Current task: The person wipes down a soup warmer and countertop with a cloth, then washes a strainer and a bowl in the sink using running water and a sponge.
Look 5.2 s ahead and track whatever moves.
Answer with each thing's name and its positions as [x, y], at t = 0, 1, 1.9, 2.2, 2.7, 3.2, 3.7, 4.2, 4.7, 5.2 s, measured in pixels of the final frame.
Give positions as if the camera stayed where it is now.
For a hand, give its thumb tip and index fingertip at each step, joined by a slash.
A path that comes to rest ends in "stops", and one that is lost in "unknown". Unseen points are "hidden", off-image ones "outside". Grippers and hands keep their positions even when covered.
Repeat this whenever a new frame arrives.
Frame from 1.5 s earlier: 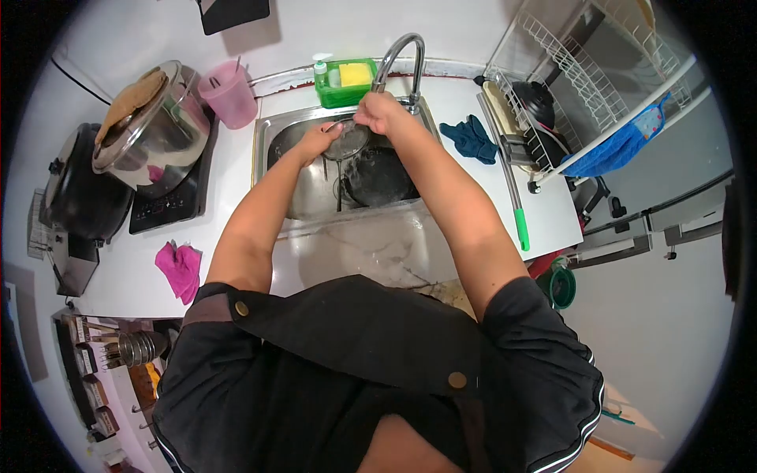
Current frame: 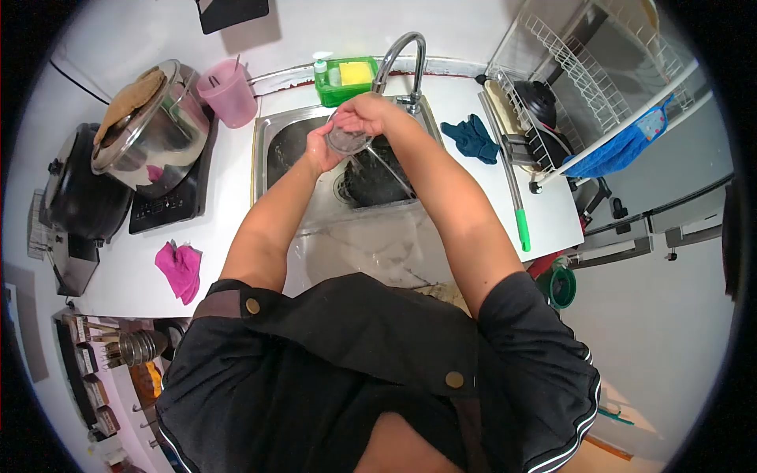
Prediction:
small metal mesh strainer: [348, 138] [355, 139] [349, 137] [349, 134] [347, 136] [345, 140] [354, 135] [353, 140] [346, 130] [305, 108]
thin metal utensil: hidden hidden [339, 169] [337, 171] [338, 174] [342, 175] hidden hidden hidden [312, 161]
left hand: [331, 122]/[350, 116] [347, 120]/[357, 121] [342, 117]/[352, 124] [341, 119]/[351, 126] [336, 120]/[351, 129] [331, 121]/[347, 129] [341, 117]/[357, 121] [354, 121]/[364, 125] [308, 108]/[313, 115] [298, 95]/[301, 111]
right hand: [337, 106]/[334, 113] [350, 103]/[346, 109] [348, 98]/[344, 101] [353, 99]/[353, 101] [356, 95]/[350, 93] [345, 93]/[336, 99] [354, 93]/[351, 102] [348, 109]/[351, 118] [334, 113]/[340, 109] [357, 114]/[353, 120]

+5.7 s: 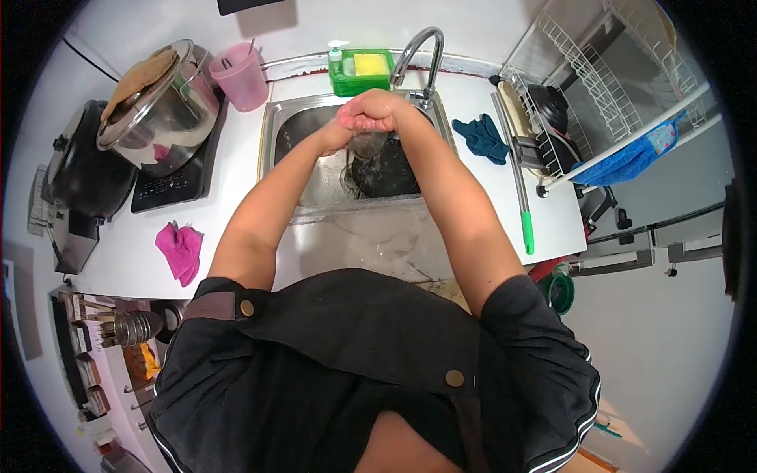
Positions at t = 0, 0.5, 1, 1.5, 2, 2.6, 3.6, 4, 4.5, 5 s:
small metal mesh strainer: [368, 141] [362, 118] [320, 109] outside outside hidden outside outside hidden hidden
thin metal utensil: [347, 160] [324, 156] [315, 161] [318, 182] [271, 116] [271, 132] [257, 149] [236, 137] [231, 67] [245, 70]
left hand: [369, 126]/[372, 128] [355, 115]/[358, 116] [298, 107]/[308, 103] [261, 142]/[274, 132] [241, 77]/[245, 71] [241, 89]/[245, 79] [221, 107]/[227, 98] [199, 93]/[208, 95] [216, 34]/[208, 38] [348, 148]/[336, 151]
right hand: [352, 105]/[344, 107] [409, 114]/[403, 104] [335, 129]/[331, 123] [224, 34]/[234, 24] [221, 19]/[226, 12] unknown

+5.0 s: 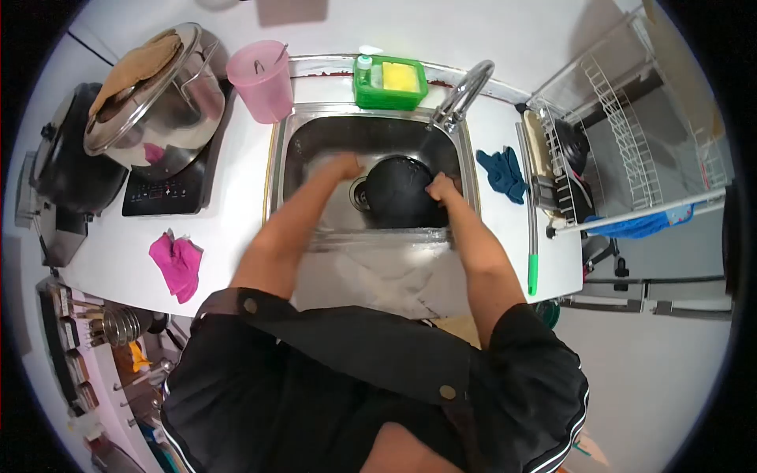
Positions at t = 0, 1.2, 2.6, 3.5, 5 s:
black bowl: [400, 193] [360, 167] [378, 157] [399, 163] [383, 157]
yellow sponge: [400, 77] [400, 77] [390, 51] [368, 153] [381, 176]
left hand: [365, 167]/[352, 168] [347, 140]/[331, 138] [354, 165]/[367, 159] [350, 148]/[362, 146] [357, 156]/[359, 144]
right hand: [433, 188]/[437, 178] [386, 182]/[386, 186] [384, 57]/[386, 47] [375, 156]/[376, 144] [367, 188]/[362, 160]

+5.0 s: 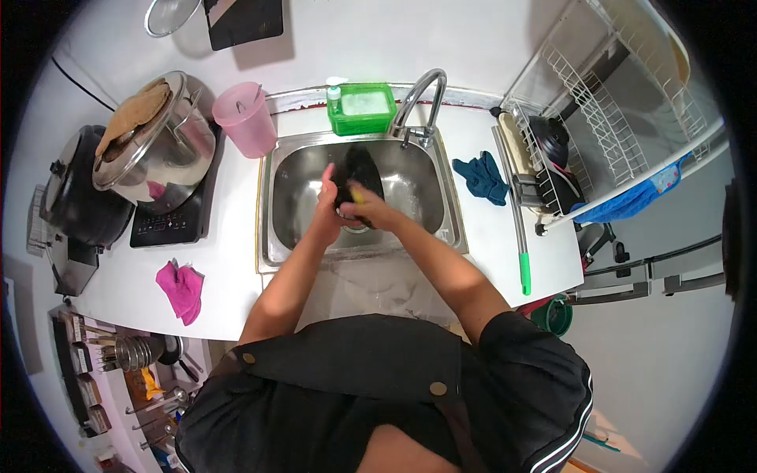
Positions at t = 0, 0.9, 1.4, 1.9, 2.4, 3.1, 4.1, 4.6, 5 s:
black bowl: [358, 177] [357, 193] [343, 195] [357, 193] [352, 183] [382, 199] [367, 191] [360, 186] [353, 183]
yellow sponge: [358, 195] [373, 148] [366, 180] [360, 117] [361, 98] stops
left hand: [328, 178]/[333, 168] [317, 176]/[331, 176] [314, 175]/[326, 178] [335, 175]/[339, 177] [357, 187]/[351, 175] [385, 194]/[394, 172] [326, 170]/[335, 171] [314, 181]/[322, 180] [313, 188]/[322, 181]
right hand: [343, 207]/[338, 183] [368, 150]/[365, 141] [359, 166]/[367, 166] [360, 99]/[366, 101] [397, 152]/[394, 153] [372, 152]/[366, 153] [371, 152]/[360, 154] [362, 153]/[353, 157] [367, 160]/[359, 163]

